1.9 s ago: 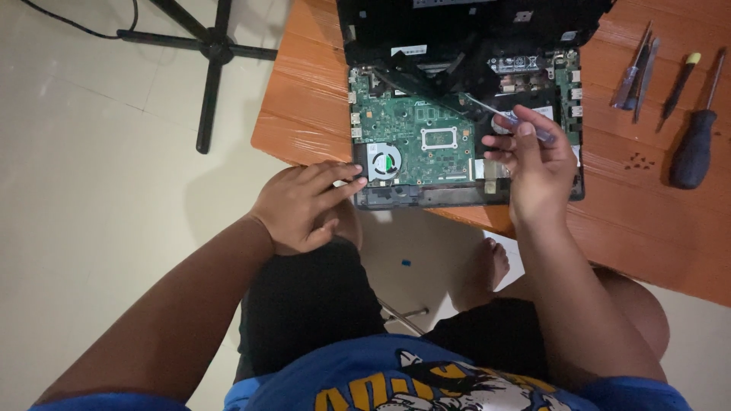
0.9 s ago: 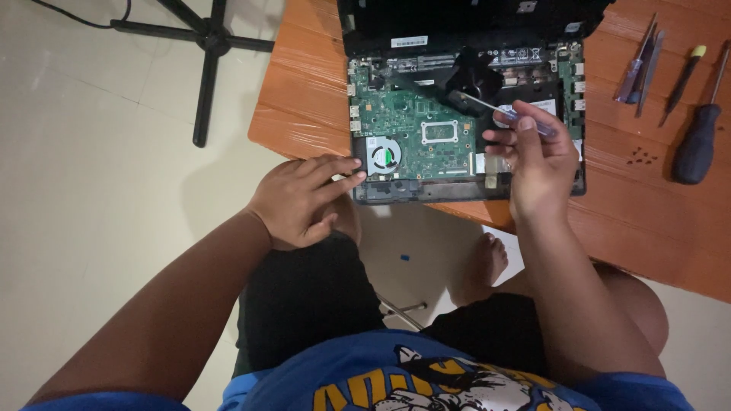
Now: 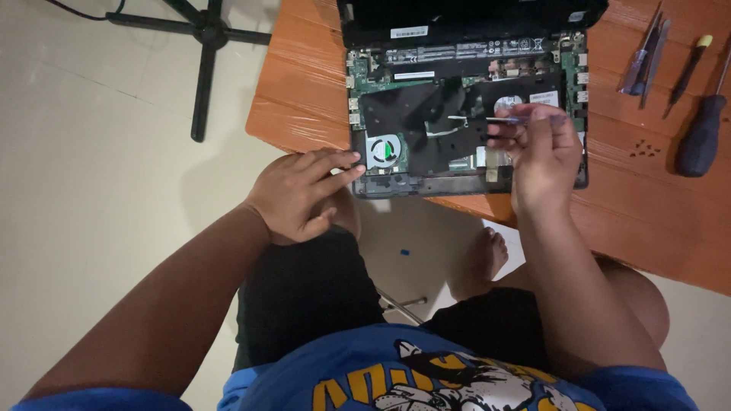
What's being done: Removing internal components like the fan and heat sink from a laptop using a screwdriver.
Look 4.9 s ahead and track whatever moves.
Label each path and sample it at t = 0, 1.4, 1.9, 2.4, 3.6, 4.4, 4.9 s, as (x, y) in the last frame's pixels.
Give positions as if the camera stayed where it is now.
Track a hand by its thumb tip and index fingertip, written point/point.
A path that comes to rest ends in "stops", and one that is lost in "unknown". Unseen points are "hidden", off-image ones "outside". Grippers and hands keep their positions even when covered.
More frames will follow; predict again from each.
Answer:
small screwdriver with translucent purple handle: (508, 120) (536, 119) (490, 142) (481, 147) (465, 168) (454, 171) (452, 167)
right hand: (544, 112)/(524, 108) (535, 121)/(521, 126) (484, 148)/(481, 130) (474, 156)/(473, 138) (452, 174)/(453, 151) (447, 174)/(444, 153) (438, 174)/(442, 146)

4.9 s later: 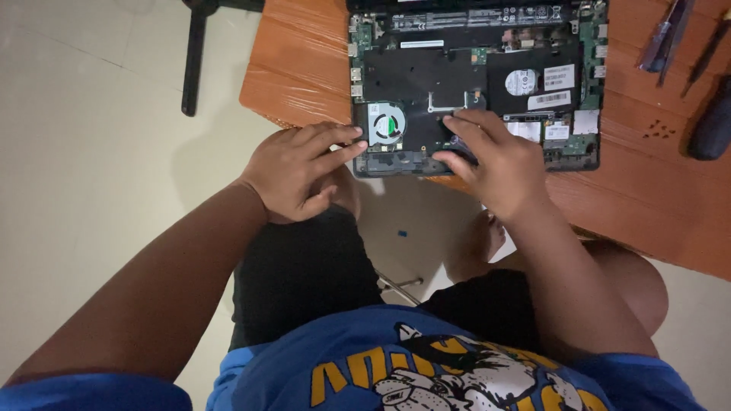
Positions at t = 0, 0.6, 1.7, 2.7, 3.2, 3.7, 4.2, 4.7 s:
small screwdriver with translucent purple handle: (457, 145) (458, 144) (486, 122) (509, 112) (511, 102) (541, 119) (531, 104) (541, 90)
black plastic insulating sheet: (425, 94) (425, 94) (432, 74) (455, 68) (457, 60) (443, 34) (453, 14) (454, 16)
left hand: (329, 192)/(363, 144) (328, 195)/(362, 145) (329, 194)/(362, 143) (374, 65)/(375, 4) (423, 60)/(445, 26) (407, 53)/(410, 52) (404, 44)/(403, 47) (401, 44)/(400, 49)
right hand: (443, 153)/(448, 122) (446, 152)/(450, 124) (463, 118)/(469, 106) (485, 119)/(490, 118) (487, 114)/(487, 115) (554, 80)/(517, 98) (566, 68)/(527, 100) (558, 94)/(551, 80)

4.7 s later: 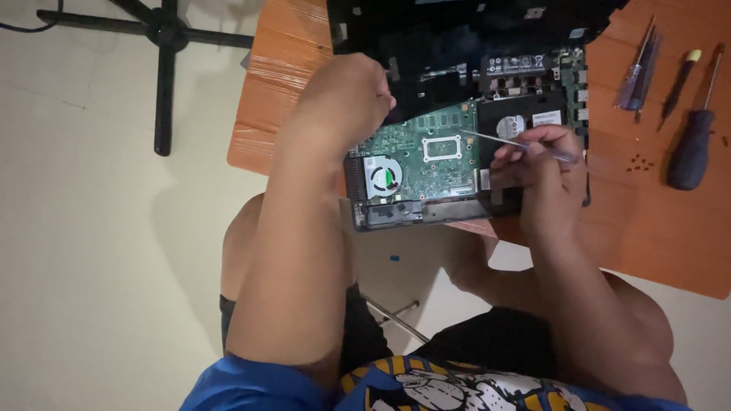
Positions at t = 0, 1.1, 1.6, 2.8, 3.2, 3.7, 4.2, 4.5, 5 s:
small screwdriver with translucent purple handle: (521, 145) (490, 162) (567, 148) (486, 147) (483, 149) (475, 155) (456, 152) (452, 150) (456, 155)
black plastic insulating sheet: (432, 78) (430, 85) (429, 124) (418, 134) stops
left hand: (379, 103)/(379, 108) (381, 109)/(383, 109) (385, 146)/(385, 109) (344, 80)/(330, 49) (347, 88)/(332, 55) (348, 92)/(329, 49) (349, 92)/(323, 24) (345, 91)/(323, 27) (365, 92)/(325, 27)
right hand: (537, 150)/(529, 135) (500, 163)/(484, 155) (552, 126)/(542, 104) (469, 186)/(475, 178) (470, 199)/(472, 175) (471, 203)/(467, 177) (445, 195)/(446, 177) (431, 185)/(441, 172) (444, 195)/(446, 180)

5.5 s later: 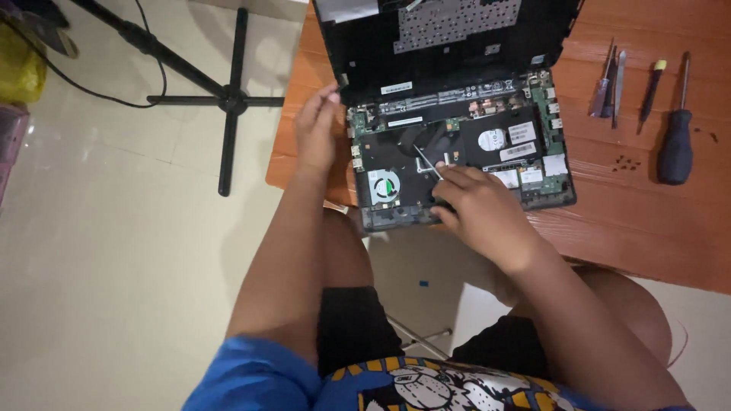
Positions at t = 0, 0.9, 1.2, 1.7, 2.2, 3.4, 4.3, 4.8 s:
small screwdriver with translucent purple handle: (441, 176) (443, 166) (456, 152) (457, 145) (450, 154) (443, 156) (440, 158) (453, 148)
black plastic insulating sheet: (413, 155) (420, 154) (422, 154) (420, 155) (421, 153) (416, 154) (420, 149) (427, 148)
left hand: (336, 97)/(336, 84) (396, 138)/(391, 146) (397, 166)/(389, 155) (395, 170)/(389, 153) (399, 139)/(390, 132) (398, 126)/(395, 126) (397, 138)/(392, 142) (412, 181)/(408, 152)
right hand: (439, 212)/(437, 195) (435, 195)/(435, 187) (452, 177)/(443, 170) (439, 196)/(441, 163) (434, 206)/(440, 172) (431, 201)/(438, 172) (438, 185)/(442, 178) (446, 172)/(449, 165)

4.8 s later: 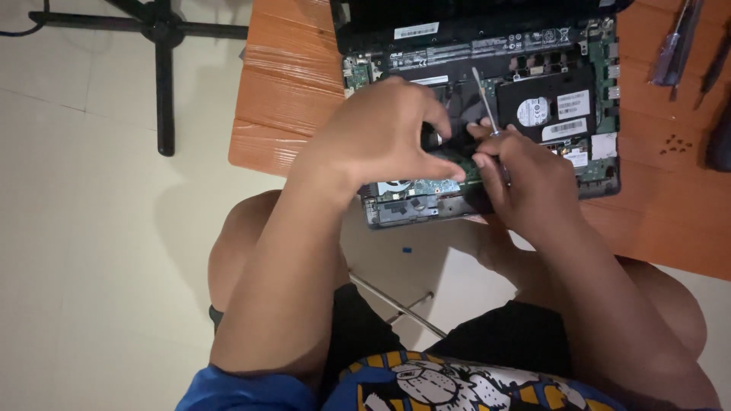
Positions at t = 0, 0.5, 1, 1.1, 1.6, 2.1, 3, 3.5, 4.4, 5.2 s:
small screwdriver with translucent purple handle: (495, 130) (546, 110) (661, 152) (617, 159) (500, 174) (468, 204) (474, 147) (482, 144) (508, 145) (495, 153)
black plastic insulating sheet: (455, 123) (461, 124) (463, 106) (466, 103) (454, 88) (455, 84) (453, 91) (447, 99) (458, 89) (461, 94)
left hand: (446, 178)/(439, 136) (433, 139)/(433, 133) (435, 114)/(425, 116) (433, 107)/(427, 104) (424, 87)/(421, 89) (427, 85)/(420, 87) (431, 90)/(426, 83) (448, 90)/(429, 89) (403, 114)/(401, 110) (403, 116)/(400, 107)
right hand: (481, 160)/(487, 153) (528, 144)/(534, 127) (698, 172)/(673, 141) (685, 169)/(653, 147) (507, 165)/(493, 166) (460, 218)/(458, 197) (457, 173)/(458, 149) (460, 170)/(465, 142) (493, 165)/(491, 148) (524, 151)/(509, 146)

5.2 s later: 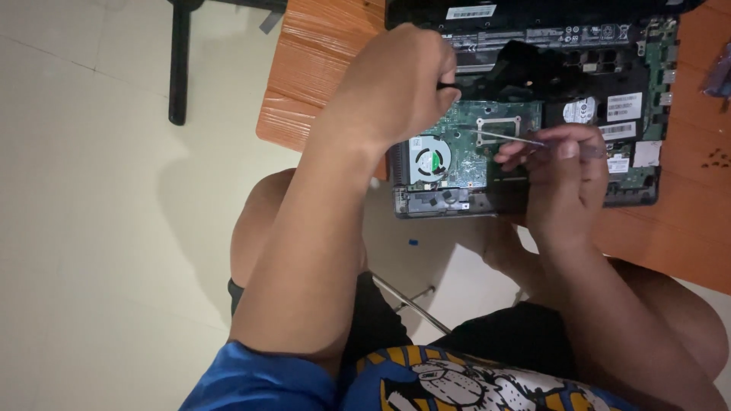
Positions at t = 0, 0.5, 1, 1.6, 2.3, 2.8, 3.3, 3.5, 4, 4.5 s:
small screwdriver with translucent purple handle: (535, 143) (519, 147) (517, 150) (510, 151) (523, 149) (521, 150) (515, 157) (511, 161) (506, 167) (501, 171)
right hand: (568, 142)/(549, 136) (542, 151)/(538, 139) (539, 156)/(536, 143) (535, 150)/(530, 147) (549, 149)/(550, 141) (545, 150)/(544, 143) (540, 165)/(536, 153) (536, 169)/(535, 155) (512, 175)/(517, 163) (496, 177)/(491, 168)

